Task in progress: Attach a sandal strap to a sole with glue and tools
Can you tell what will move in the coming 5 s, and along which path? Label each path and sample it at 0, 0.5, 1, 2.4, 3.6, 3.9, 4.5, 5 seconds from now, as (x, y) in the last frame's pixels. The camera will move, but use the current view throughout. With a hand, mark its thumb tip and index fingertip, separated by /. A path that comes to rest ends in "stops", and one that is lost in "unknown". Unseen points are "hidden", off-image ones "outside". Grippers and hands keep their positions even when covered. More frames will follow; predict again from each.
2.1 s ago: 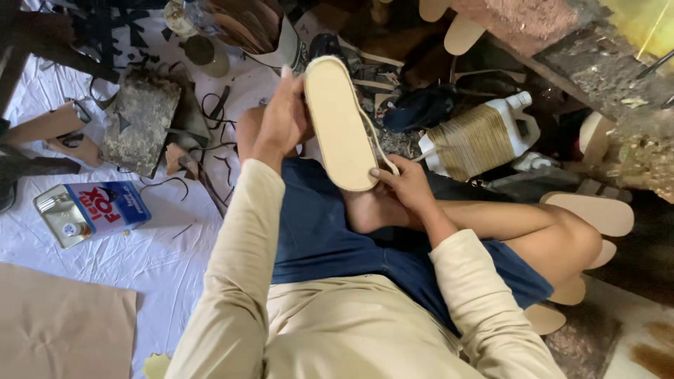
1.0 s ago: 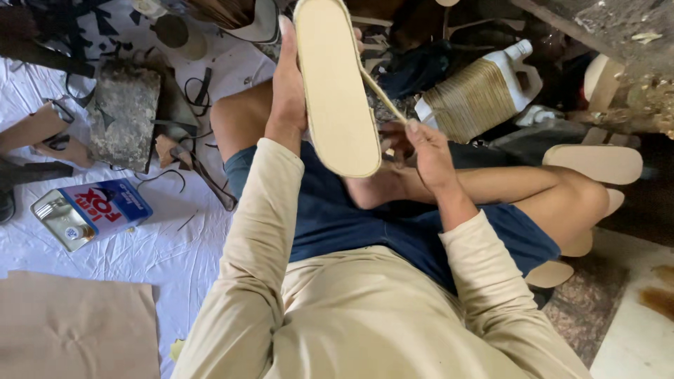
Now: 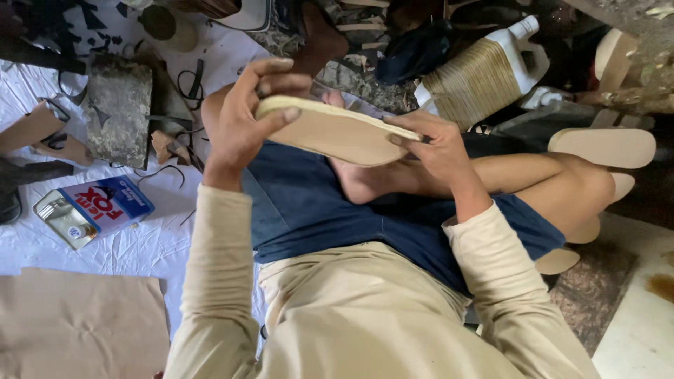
beige sandal sole: (337, 132) (350, 165) (363, 171) (367, 160) (374, 161) (377, 162) (379, 163) (384, 158)
cream braided strap: (363, 118) (370, 155) (390, 154) (414, 127) (419, 129) (424, 130) (427, 131) (440, 127)
orange-handled scissors: hidden hidden hidden (539, 178) (416, 214) (413, 209) (407, 207) (425, 203)
left hand: (295, 112)/(294, 67) (314, 189)/(322, 166) (370, 182)/(364, 158) (373, 168)/(362, 153) (375, 173)/(373, 162) (378, 176)/(374, 166) (379, 175)/(378, 162) (379, 170)/(379, 157)
right hand: (391, 140)/(389, 121) (387, 162)/(384, 148) (402, 156)/(405, 153) (563, 173)/(544, 160) (409, 223)/(406, 226) (407, 219)/(403, 220) (397, 218)/(403, 217) (412, 203)/(416, 201)

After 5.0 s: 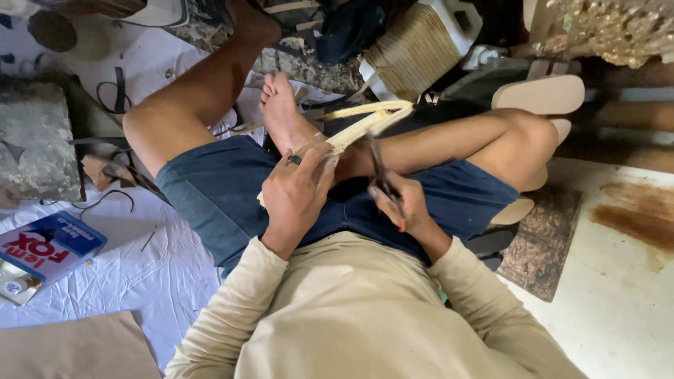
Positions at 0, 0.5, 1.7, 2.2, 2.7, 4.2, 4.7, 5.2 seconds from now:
beige sandal sole: (335, 147) (342, 146) (329, 141) (325, 139) (322, 138) (318, 142) stops
cream braided strap: (384, 106) (404, 109) (384, 92) (377, 91) (370, 88) (364, 89) (369, 85) (370, 86)
orange-handled scissors: (384, 184) (652, 58) outside stops
left hand: (332, 160)/(329, 147) (330, 159)/(324, 144) (318, 154)/(306, 130) (320, 150)/(306, 132) (319, 146)/(305, 133) (322, 144)/(312, 134) (319, 147)/(315, 128) (321, 148)/(316, 127)
right hand: (372, 187)/(376, 184) (627, 56)/(625, 63) outside unknown

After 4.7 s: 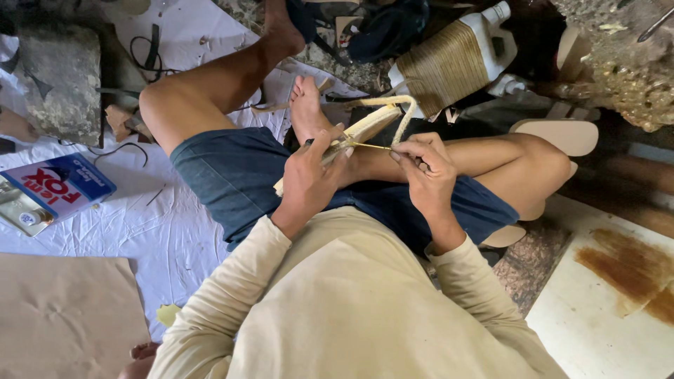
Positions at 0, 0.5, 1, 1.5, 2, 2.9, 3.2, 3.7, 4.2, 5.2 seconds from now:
beige sandal sole: (343, 142) (342, 143) (342, 142) (343, 141) (342, 142) (343, 142) (349, 139) (294, 126) (314, 154) (249, 92)
cream braided strap: (402, 100) (403, 100) (403, 100) (400, 101) (398, 103) (398, 101) (383, 99) (285, 79) (342, 85) (298, 166)
thin yellow glue stick: (373, 146) (372, 147) (373, 142) (372, 147) (374, 148) (381, 149) outside outside outside outside
left hand: (344, 147)/(344, 129) (345, 149)/(344, 128) (345, 151)/(345, 131) (344, 150)/(342, 128) (346, 151)/(343, 134) (344, 151)/(342, 131) (331, 164)/(330, 121) (279, 157)/(271, 129) (293, 168)/(296, 134) (229, 127)/(211, 106)
right hand: (392, 152)/(396, 145) (392, 150)/(395, 144) (392, 147)/(393, 141) (390, 152)/(393, 147) (392, 155)/(394, 148) (402, 158)/(405, 153) (667, 92)/(651, 97) outside (349, 114)/(330, 69) (326, 161)/(328, 158)

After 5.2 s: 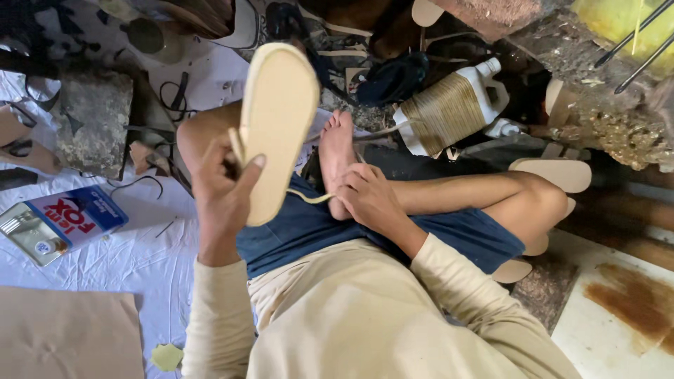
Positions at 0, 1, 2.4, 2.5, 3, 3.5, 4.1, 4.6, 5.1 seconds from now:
beige sandal sole: (276, 132) (360, 115) (285, 186) (285, 187) (284, 187) (294, 186) (287, 187) (290, 185) (328, 130)
cream braided strap: (311, 199) (374, 137) (287, 182) (287, 182) (285, 182) (295, 182) (289, 183) (301, 206) (356, 144)
left hand: (256, 161)/(242, 143) (366, 160)/(350, 120) (281, 198)/(276, 184) (280, 199)/(278, 183) (282, 200)/(278, 184) (290, 197)/(281, 186) (283, 195)/(278, 185) (245, 216)/(220, 156) (313, 155)/(303, 135)
right hand: (337, 194)/(338, 192) (350, 165)/(368, 117) (299, 187)/(298, 190) (298, 183)/(296, 189) (297, 184)/(295, 192) (304, 191)/(302, 174) (301, 193)/(300, 187) (332, 180)/(334, 169) (388, 135)/(383, 121)

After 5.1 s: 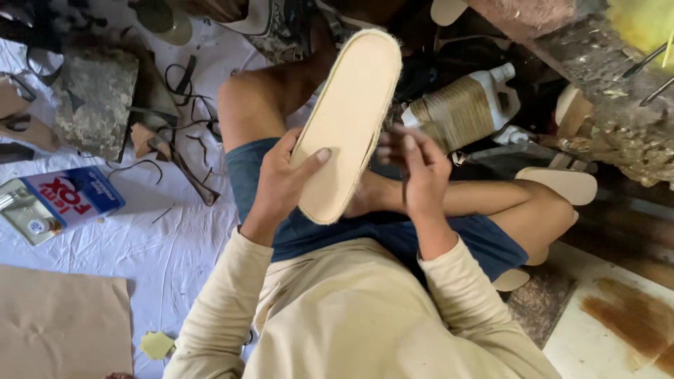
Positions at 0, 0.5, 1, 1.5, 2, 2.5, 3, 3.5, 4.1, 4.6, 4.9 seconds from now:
beige sandal sole: (348, 126) (368, 108) (380, 106) (366, 118) (362, 117) (363, 115) (357, 119) (355, 119) (359, 121) stops
cream braided strap: (375, 142) (402, 124) (412, 114) (385, 120) (371, 120) (381, 120) (390, 123) (387, 123) (393, 123) stops
left hand: (330, 150)/(320, 129) (352, 142)/(325, 115) (360, 145)/(331, 115) (353, 144)/(339, 107) (347, 138)/(339, 100) (362, 137)/(328, 93) (367, 145)/(313, 95) (364, 147)/(312, 101) (368, 149)/(316, 102) (368, 145)/(318, 99) (365, 142)/(316, 99)
right hand: (408, 135)/(404, 120) (401, 145)/(414, 113) (413, 142)/(420, 111) (392, 141)/(389, 127) (383, 142)/(375, 132) (373, 136)/(373, 137) (394, 139)/(386, 137) (391, 135)/(382, 135) (394, 128)/(382, 126) (396, 136)/(376, 142) (399, 137)/(374, 146)

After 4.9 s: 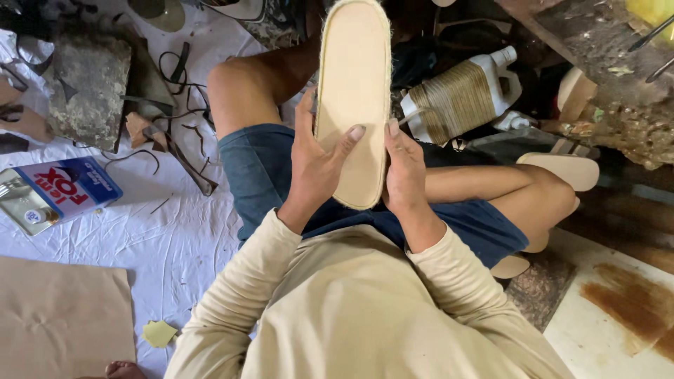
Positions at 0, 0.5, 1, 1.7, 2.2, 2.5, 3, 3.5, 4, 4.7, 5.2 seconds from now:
beige sandal sole: (354, 103) (352, 99) (342, 111) (346, 115) (340, 135) (355, 145) (361, 154) (355, 140) (357, 130) (369, 141) (376, 157)
cream braided strap: (388, 105) (386, 105) (351, 113) (354, 118) (333, 136) (345, 142) (344, 144) (357, 140) (367, 131) (383, 143) (397, 165)
left hand: (359, 121)/(308, 78) (356, 117)/(308, 76) (334, 119)/(333, 88) (336, 124)/(334, 95) (335, 136)/(351, 119) (346, 143)/(369, 142) (354, 142)/(379, 147) (350, 156)/(345, 114) (361, 153)/(348, 106) (372, 166)/(365, 117) (375, 201)/(371, 139)
right hand: (394, 117)/(370, 128) (396, 116)/(363, 118) (387, 125)/(390, 93) (355, 146)/(361, 127) (336, 175)/(345, 157) (374, 156)/(371, 158) (397, 168)/(398, 165) (364, 193)/(367, 157) (359, 169)/(353, 166) (387, 159)/(372, 167) (412, 178)/(446, 140)

